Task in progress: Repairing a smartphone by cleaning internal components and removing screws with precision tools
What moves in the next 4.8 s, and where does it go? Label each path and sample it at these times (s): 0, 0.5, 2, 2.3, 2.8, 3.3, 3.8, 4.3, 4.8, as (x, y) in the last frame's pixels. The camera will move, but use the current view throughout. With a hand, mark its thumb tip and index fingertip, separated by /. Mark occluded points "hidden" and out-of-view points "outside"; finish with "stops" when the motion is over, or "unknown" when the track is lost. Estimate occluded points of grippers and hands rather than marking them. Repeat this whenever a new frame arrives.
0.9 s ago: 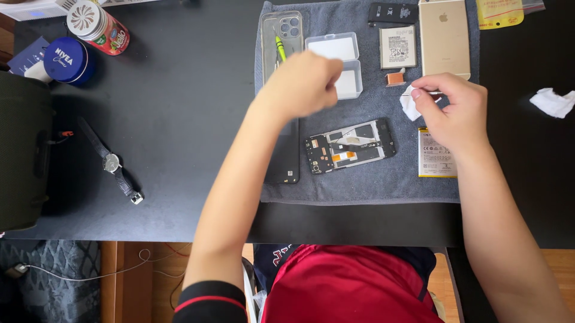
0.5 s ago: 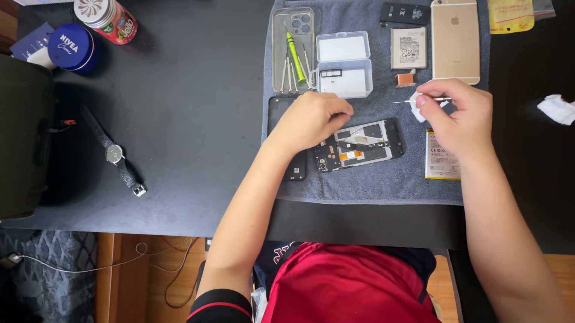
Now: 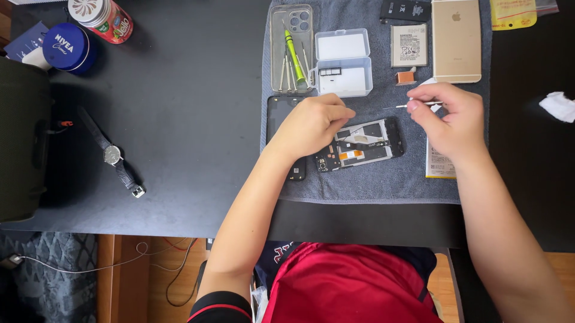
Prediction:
thin silver precision screwdriver: (420, 105) (401, 117) (399, 120) (413, 111) hidden hidden hidden hidden hidden
left hand: (344, 119)/(354, 116) (362, 124)/(365, 112) (364, 124)/(369, 107) (376, 119)/(393, 89) (379, 111)/(400, 87) (382, 112)/(393, 96) (359, 112)/(360, 107) (356, 172)/(343, 130) (355, 171)/(345, 128)
right hand: (412, 102)/(413, 96) (400, 116)/(401, 110) (399, 120)/(397, 116) (411, 110)/(417, 107) (407, 108)/(413, 114) (408, 109)/(411, 114) (406, 111)/(407, 116) (401, 110)/(401, 116) (392, 106)/(396, 112)

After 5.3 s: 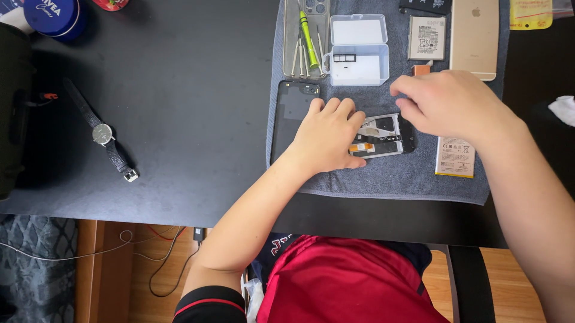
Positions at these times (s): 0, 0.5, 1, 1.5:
left hand: (363, 164)/(356, 121) (363, 164)/(356, 120) (361, 163)/(356, 120) (365, 162)/(373, 118)

